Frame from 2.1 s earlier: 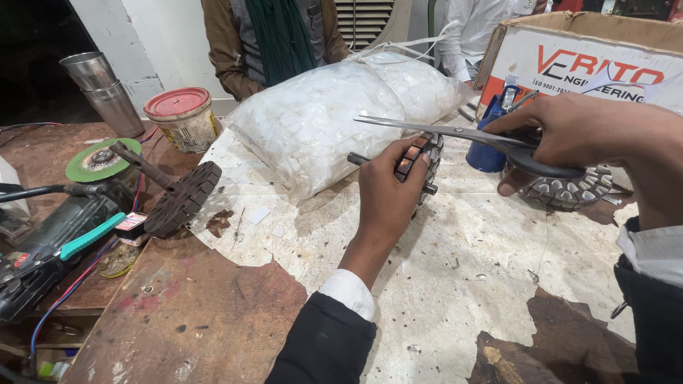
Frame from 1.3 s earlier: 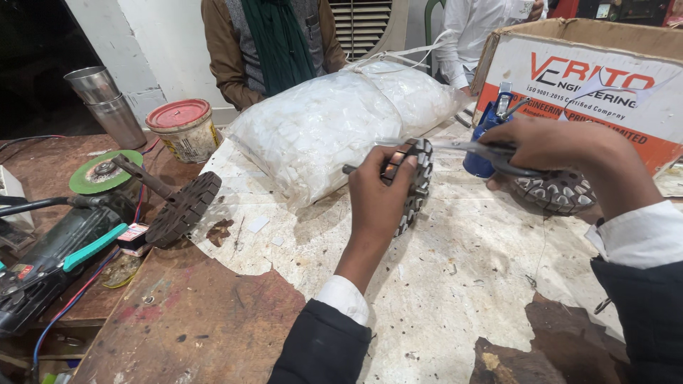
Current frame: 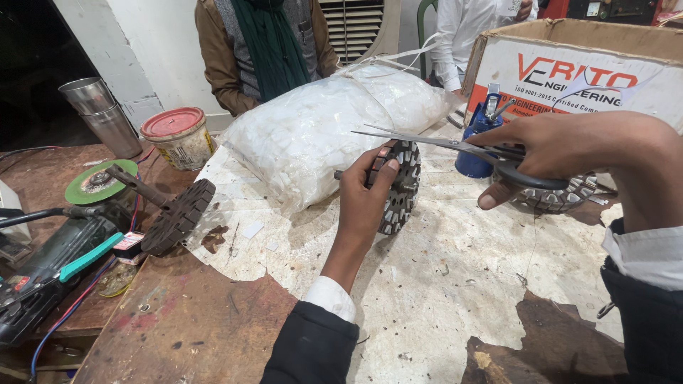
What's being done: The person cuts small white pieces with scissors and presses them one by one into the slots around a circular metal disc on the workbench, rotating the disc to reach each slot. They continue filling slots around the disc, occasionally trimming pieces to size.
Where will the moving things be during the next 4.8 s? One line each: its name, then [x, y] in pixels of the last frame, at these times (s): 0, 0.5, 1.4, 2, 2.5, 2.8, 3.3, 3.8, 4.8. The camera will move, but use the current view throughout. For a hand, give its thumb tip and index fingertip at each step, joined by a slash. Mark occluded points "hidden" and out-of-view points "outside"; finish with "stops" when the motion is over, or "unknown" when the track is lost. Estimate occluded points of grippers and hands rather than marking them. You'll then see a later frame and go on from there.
black-handled scissors: [480, 153] [490, 148] [461, 191] [460, 194] [468, 210] stops
left hand: [396, 162]/[397, 146] [395, 163]/[395, 150] [401, 169]/[404, 156] [403, 173]/[403, 139] [402, 173]/[405, 140] [397, 169]/[398, 137] [395, 168]/[400, 139] [397, 168]/[397, 142] [378, 163]/[374, 146]
right hand: [485, 210]/[486, 148] [509, 211]/[492, 146] [475, 241]/[474, 202] [464, 211]/[448, 171] [438, 121]/[436, 73] [408, 142]/[394, 140] [413, 143]/[397, 139] [404, 176]/[393, 139] [415, 190]/[404, 181]

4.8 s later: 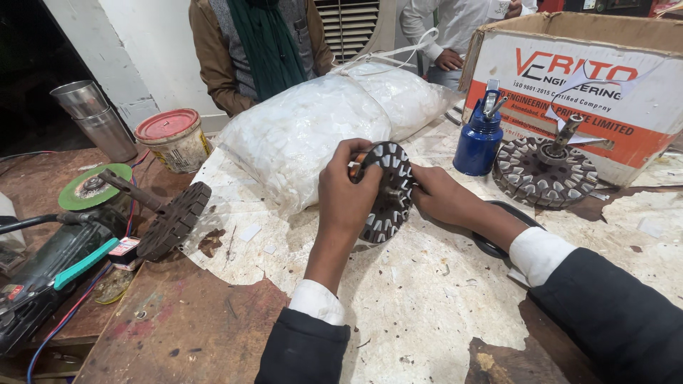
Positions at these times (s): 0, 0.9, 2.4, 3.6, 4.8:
slotted metal disc with shaft: [385, 192] [370, 195] [364, 197] stops
small white insulation piece: hidden hidden [324, 139] [413, 130] [381, 171]
left hand: [376, 163]/[371, 146] [310, 141]/[327, 150] [320, 141]/[327, 137] [318, 165]/[321, 166] [311, 153]/[318, 167]
right hand: [414, 189]/[403, 180] [413, 187]/[397, 177] [399, 146]/[396, 154] [418, 132]/[415, 121] [388, 168]/[382, 162]

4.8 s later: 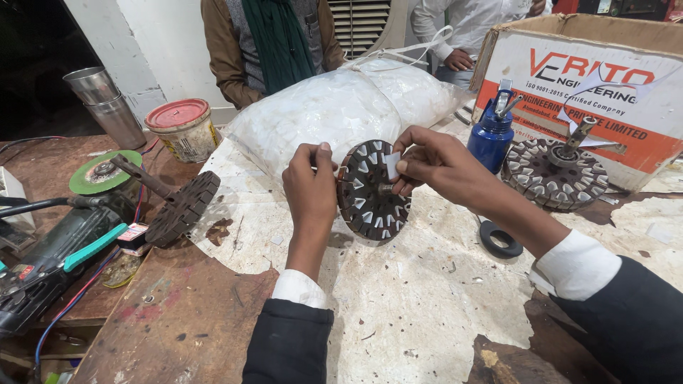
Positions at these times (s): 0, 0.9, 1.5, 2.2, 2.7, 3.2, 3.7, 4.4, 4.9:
slotted metal disc with shaft: [374, 191] [417, 194] [431, 194] [431, 194] [431, 194] [431, 194] [431, 194] [424, 194] [424, 196]
small white insulation piece: [393, 165] [440, 120] [411, 138] [391, 156] [395, 151] [388, 164] [381, 155] [389, 165] [409, 151]
left hand: [324, 145]/[330, 159] [390, 174]/[392, 149] [400, 159]/[399, 141] [387, 154]/[386, 147] [392, 156]/[391, 143] [386, 158]/[386, 154] [398, 161]/[395, 136] [396, 166]/[407, 151] [404, 166]/[405, 152]
right hand: [400, 162]/[394, 156] [445, 123]/[441, 118] [424, 133]/[417, 133] [394, 167]/[387, 149] [400, 168]/[394, 140] [398, 176]/[388, 156] [441, 121]/[439, 116] [450, 136]/[453, 127] [425, 151]/[425, 141]

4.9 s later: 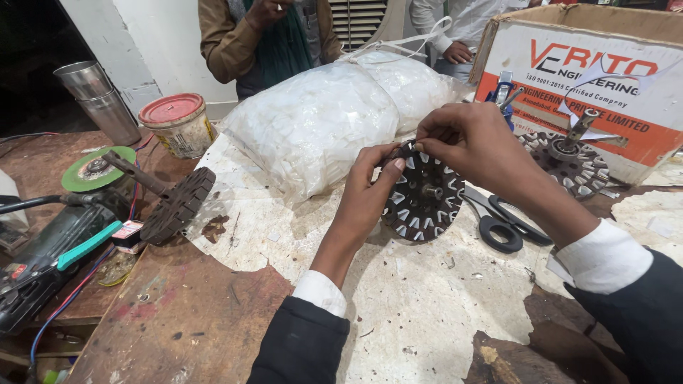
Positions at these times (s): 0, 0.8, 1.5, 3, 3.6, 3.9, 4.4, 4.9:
right hand: [424, 145]/[424, 135] [423, 146]/[425, 136] [420, 145]/[420, 136] [413, 145]/[418, 142] [413, 144]/[417, 141] [413, 145]/[418, 142] [411, 155]/[408, 139] [412, 148]/[405, 141]

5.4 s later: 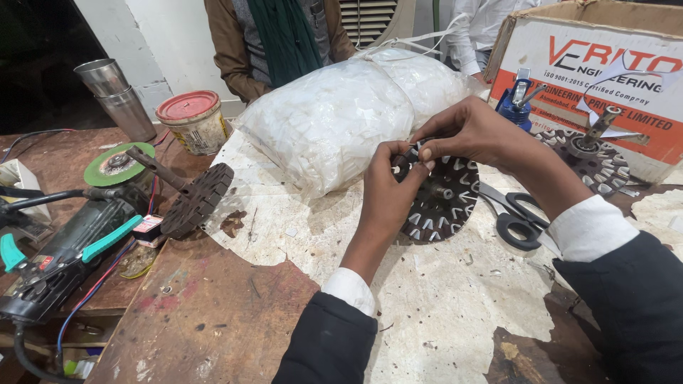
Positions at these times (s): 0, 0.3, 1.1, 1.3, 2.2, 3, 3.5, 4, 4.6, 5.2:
left hand: [431, 162]/[411, 149] [432, 161]/[409, 150] [423, 160]/[409, 155] [422, 159]/[409, 154] [409, 155]/[407, 155] [407, 154]/[400, 161] [414, 165]/[406, 155] [417, 159]/[407, 152] [415, 151]/[407, 157] [414, 153]/[410, 160]
right hand: [424, 155]/[415, 143] [420, 156]/[425, 138] [427, 152]/[418, 143] [427, 151]/[420, 139] [423, 151]/[419, 137] [416, 155]/[414, 143] [416, 153]/[407, 142] [418, 153]/[411, 141] [423, 164]/[401, 143] [428, 160]/[407, 141]

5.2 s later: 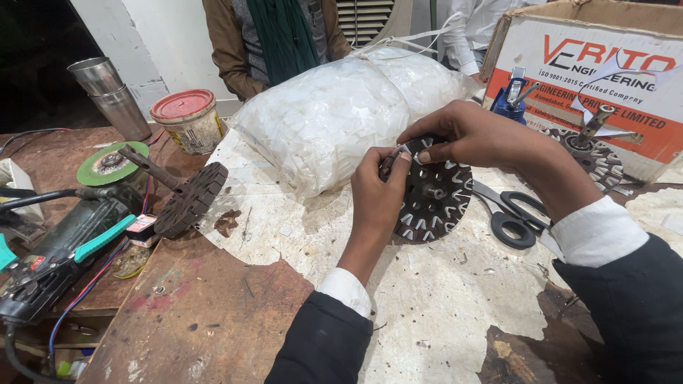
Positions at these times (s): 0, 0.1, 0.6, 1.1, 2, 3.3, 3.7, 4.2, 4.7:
black-handled scissors: [491, 196] [491, 196] [491, 196] [491, 196] [481, 192] [475, 158] [483, 111] [504, 41] [447, 112]
slotted metal disc with shaft: [431, 191] [432, 191] [431, 191] [433, 191] [396, 180] [403, 165] [409, 166] [427, 165] [397, 175]
left hand: [407, 152]/[403, 158] [406, 151]/[401, 159] [401, 149]/[400, 158] [397, 148]/[397, 161] [369, 146]/[370, 165] [406, 140]/[397, 140] [418, 150]/[407, 148] [432, 157]/[424, 149] [386, 142]/[382, 146]
right hand: [421, 159]/[400, 139] [421, 159]/[401, 139] [421, 159]/[400, 139] [425, 147]/[405, 136] [504, 218]/[483, 179] [493, 150]/[469, 151] [527, 103]/[493, 102] [502, 60]/[474, 50] [441, 178]/[460, 121]

